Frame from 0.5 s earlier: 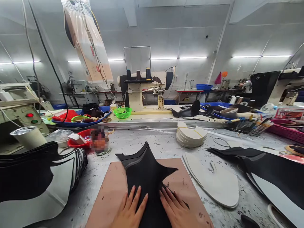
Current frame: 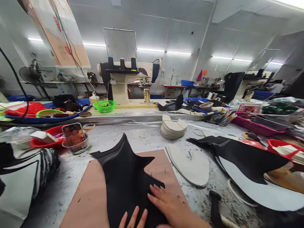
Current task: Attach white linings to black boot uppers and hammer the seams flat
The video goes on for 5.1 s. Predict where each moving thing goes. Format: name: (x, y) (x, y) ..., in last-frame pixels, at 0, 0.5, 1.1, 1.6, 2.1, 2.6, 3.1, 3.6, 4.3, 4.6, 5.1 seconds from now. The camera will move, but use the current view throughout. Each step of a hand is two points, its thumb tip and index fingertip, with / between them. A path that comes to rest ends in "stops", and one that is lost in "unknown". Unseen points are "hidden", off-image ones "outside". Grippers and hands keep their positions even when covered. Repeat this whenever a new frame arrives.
black boot upper: (127, 184) (128, 179) (129, 172) stops
white U-shaped lining: (191, 165) (187, 160) (198, 156) (190, 168) (134, 214) (133, 226) (130, 223) (133, 223) (131, 226) (132, 225) (133, 217)
right hand: (159, 212)/(150, 193) (193, 181)/(194, 175) (206, 131)/(203, 132) (192, 198)/(187, 188) (138, 218)/(135, 211) outside outside outside outside outside (150, 223)/(143, 202)

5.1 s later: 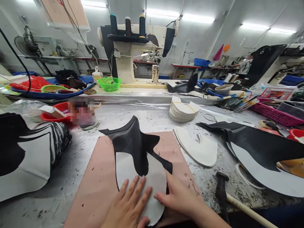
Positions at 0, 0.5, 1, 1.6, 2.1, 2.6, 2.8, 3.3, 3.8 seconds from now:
white U-shaped lining: (142, 187) (142, 179) (142, 173) (142, 179) (143, 183) (142, 184) (140, 178) (139, 176) (136, 188)
left hand: (148, 212)/(152, 185) (149, 199)/(157, 192) (159, 181)/(160, 162) (155, 206)/(161, 184) (134, 171)/(131, 150) (134, 173)/(132, 152) (149, 177)/(152, 175) (156, 181)/(154, 185) (103, 176)/(107, 180)
right hand: (158, 192)/(151, 175) (164, 162)/(160, 155) (162, 161)/(158, 155) (159, 215)/(156, 168) (157, 160)/(152, 155) (157, 159)/(154, 157) (154, 155)/(150, 154) (166, 176)/(160, 176) (152, 212)/(146, 170)

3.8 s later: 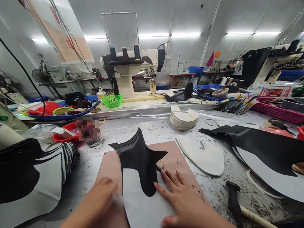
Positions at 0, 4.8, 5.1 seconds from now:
black boot upper: (143, 163) outside outside
hammer with wooden handle: (237, 206) (237, 206) (243, 212)
left hand: (112, 193)/(116, 196) outside outside/(181, 221)

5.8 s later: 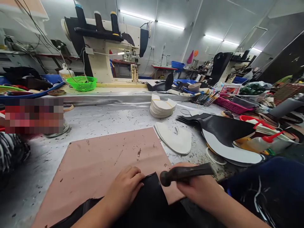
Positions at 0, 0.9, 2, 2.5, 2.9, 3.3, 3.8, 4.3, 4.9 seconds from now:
black boot upper: (138, 209) (143, 200) (142, 205) (140, 209) (137, 215) (132, 219) outside outside outside
hammer with wooden handle: (186, 173) (156, 157) (154, 162) (150, 168) (143, 171) (138, 173) (105, 191) (87, 200) (76, 204)
left hand: (140, 180)/(145, 180) (141, 178)/(146, 183) (136, 182)/(140, 186) (131, 182)/(137, 188) (128, 192)/(136, 191) (119, 211)/(135, 202) (85, 212)/(93, 211) (80, 213)/(87, 217) (74, 221)/(85, 221)
right hand: (180, 179)/(170, 176) (158, 165)/(156, 166) (154, 170)/(151, 169) (154, 172)/(150, 175) (148, 171)/(145, 175) (145, 178)/(142, 181) (122, 193)/(116, 197) (111, 198)/(106, 202) (104, 196)/(100, 203)

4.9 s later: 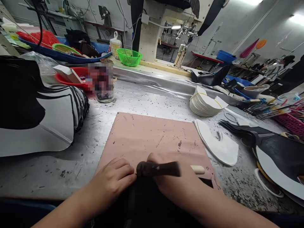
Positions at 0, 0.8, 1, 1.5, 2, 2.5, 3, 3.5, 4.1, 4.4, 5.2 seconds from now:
black boot upper: (145, 204) (143, 213) (145, 208) (144, 210) (142, 209) (140, 209) (138, 213) (133, 213) (135, 222) (139, 219) (147, 214)
hammer with wooden handle: (159, 169) (149, 172) (165, 155) (156, 171) (150, 175) (153, 169) (147, 175) (143, 172) (128, 176) (126, 170) (160, 177)
left hand: (133, 178)/(138, 180) (122, 179)/(130, 184) (121, 179)/(128, 184) (131, 170)/(131, 177) (127, 178)/(133, 185) (121, 177)/(128, 184) (119, 178)/(126, 184) (111, 197)/(124, 190) (110, 206)/(122, 200) (111, 218)/(125, 202) (125, 201)/(136, 193)
right hand: (156, 168)/(151, 172) (154, 177)/(147, 179) (158, 166)/(150, 167) (160, 174)/(155, 174) (154, 173)/(147, 177) (151, 170)/(145, 174) (149, 178)/(143, 180) (145, 173)/(139, 177) (135, 174)/(131, 177) (132, 172)/(126, 175) (159, 176)/(153, 181)

